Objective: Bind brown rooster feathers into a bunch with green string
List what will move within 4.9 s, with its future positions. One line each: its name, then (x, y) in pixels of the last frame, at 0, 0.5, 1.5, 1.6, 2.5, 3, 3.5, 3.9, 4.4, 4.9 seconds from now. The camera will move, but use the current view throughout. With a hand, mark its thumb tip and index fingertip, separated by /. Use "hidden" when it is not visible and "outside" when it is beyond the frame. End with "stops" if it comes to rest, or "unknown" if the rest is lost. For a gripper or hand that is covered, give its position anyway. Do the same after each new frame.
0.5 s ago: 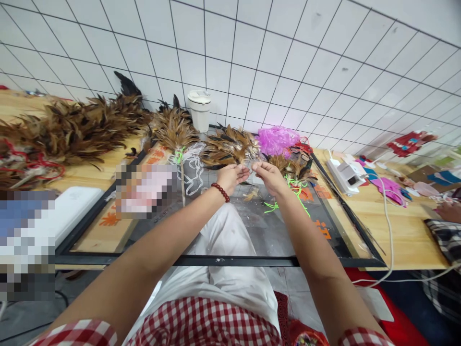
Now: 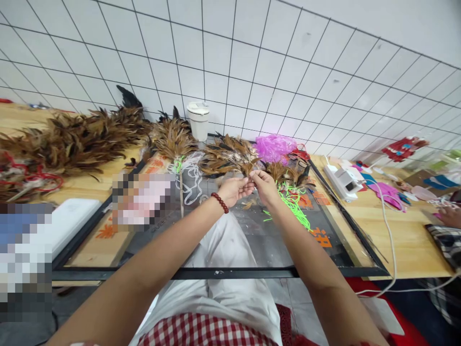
bunch of brown rooster feathers: (246, 168) (250, 170) (232, 160) (231, 158) (245, 169) (245, 166) (249, 170) (234, 162) (246, 169) (223, 156)
left hand: (249, 179)/(251, 181) (253, 181)/(251, 185) (238, 167)/(237, 171) (238, 167)/(237, 171) (246, 178)/(246, 183) (245, 176)/(247, 179) (253, 182)/(251, 186) (239, 170)/(240, 173) (249, 179)/(249, 183) (231, 162)/(230, 168)
right hand: (250, 174)/(251, 176) (251, 175)/(250, 181) (252, 181)/(251, 183) (253, 177)/(255, 180) (253, 174)/(255, 176) (248, 176)/(250, 178) (251, 175)/(253, 182) (254, 205)/(252, 201) (248, 179)/(251, 181) (240, 190)/(241, 188)

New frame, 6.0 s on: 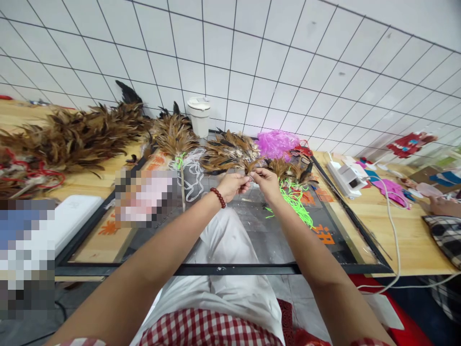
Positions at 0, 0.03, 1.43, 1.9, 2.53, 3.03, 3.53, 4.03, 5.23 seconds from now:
bunch of brown rooster feathers: (249, 165) (249, 165) (224, 158) (223, 155) (228, 155) (240, 165) (252, 167) (256, 165) (224, 154)
left hand: (251, 177)/(250, 181) (250, 177)/(250, 181) (229, 164)/(231, 168) (230, 164)/(232, 168) (233, 165)/(236, 166) (246, 174)/(245, 179) (254, 179)/(252, 183) (257, 177)/(257, 183) (232, 160)/(233, 165)

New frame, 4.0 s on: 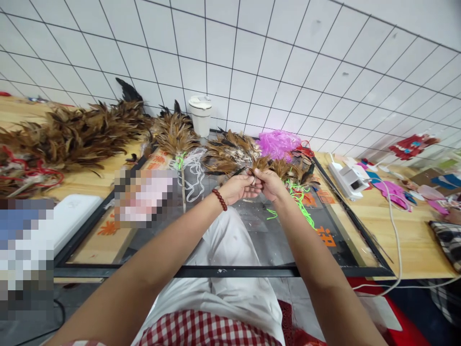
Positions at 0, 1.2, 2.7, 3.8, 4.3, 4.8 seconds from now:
bunch of brown rooster feathers: (258, 165) (225, 154) (240, 160) (249, 168) (234, 155) (229, 153)
left hand: (258, 178)/(258, 184) (233, 161)/(234, 165) (245, 170)/(245, 174) (252, 178)/(249, 185) (239, 164)/(240, 168) (236, 161)/(237, 165)
right hand: (254, 170)/(254, 177) (253, 180)/(251, 180) (254, 169)/(254, 170) (248, 179)/(250, 177) (252, 184)/(248, 183) (257, 175)/(256, 176)

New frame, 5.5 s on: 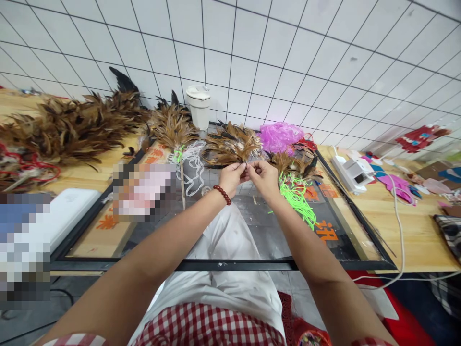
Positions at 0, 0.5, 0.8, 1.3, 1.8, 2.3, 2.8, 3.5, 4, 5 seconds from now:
bunch of brown rooster feathers: (242, 154) (240, 154) (242, 153) (248, 155) (245, 153) (259, 162) (240, 149) (236, 148) (243, 155) (232, 147)
left hand: (248, 163)/(247, 168) (244, 163)/(245, 166) (247, 163)/(247, 167) (252, 165)/(252, 171) (250, 165)/(249, 169) (260, 175)/(257, 180) (246, 160)/(247, 165) (241, 158)/(242, 163) (245, 166)/(246, 170) (237, 156)/(238, 160)
right hand: (249, 166)/(248, 169) (251, 169)/(243, 166) (247, 170)/(248, 158) (250, 166)/(251, 166) (247, 174)/(251, 151) (257, 171)/(258, 177) (254, 171)/(257, 172) (254, 171)/(251, 171) (252, 171)/(250, 169) (258, 167)/(257, 169)

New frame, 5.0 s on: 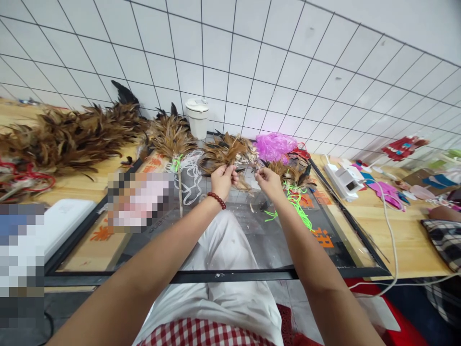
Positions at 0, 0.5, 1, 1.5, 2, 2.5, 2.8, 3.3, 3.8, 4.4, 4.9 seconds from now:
bunch of brown rooster feathers: (230, 156) (242, 163) (244, 163) (233, 157) (247, 166) (225, 155) (231, 157) (241, 161) (243, 162) (248, 165) (239, 162)
left hand: (234, 164)/(236, 169) (246, 172)/(246, 176) (247, 174)/(245, 178) (238, 168)/(239, 172) (249, 177)/(248, 181) (232, 164)/(235, 167) (236, 167)/(238, 170) (247, 172)/(246, 176) (248, 174)/(246, 177) (252, 176)/(248, 181) (246, 171)/(243, 176)
right hand: (255, 175)/(254, 177) (248, 174)/(246, 175) (252, 177)/(247, 174) (252, 180)/(253, 182) (247, 174)/(248, 176) (249, 181)/(248, 181) (247, 174)/(249, 176) (253, 168)/(255, 170) (253, 168)/(252, 169) (251, 169)/(252, 172) (245, 174)/(248, 179)

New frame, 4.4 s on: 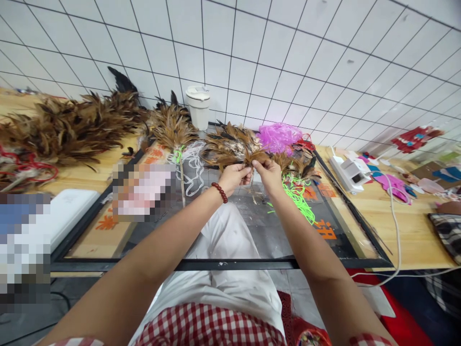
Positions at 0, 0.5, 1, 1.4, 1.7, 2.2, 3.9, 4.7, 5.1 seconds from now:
bunch of brown rooster feathers: (251, 157) (241, 153) (248, 157) (249, 158) (256, 159) (247, 153) (250, 164) (246, 156) (246, 155)
left hand: (254, 168)/(250, 173) (248, 163)/(245, 168) (250, 167)/(247, 172) (252, 169)/(250, 174) (256, 173)/(254, 176) (252, 166)/(252, 170) (249, 173)/(250, 178) (252, 165)/(251, 169) (252, 159)/(252, 164)
right hand: (253, 161)/(255, 164) (247, 166)/(250, 171) (248, 168)/(249, 168) (251, 167)/(252, 169) (257, 169)/(256, 175) (249, 170)/(248, 161) (256, 167)/(257, 168) (252, 163)/(251, 172) (249, 166)/(251, 175)

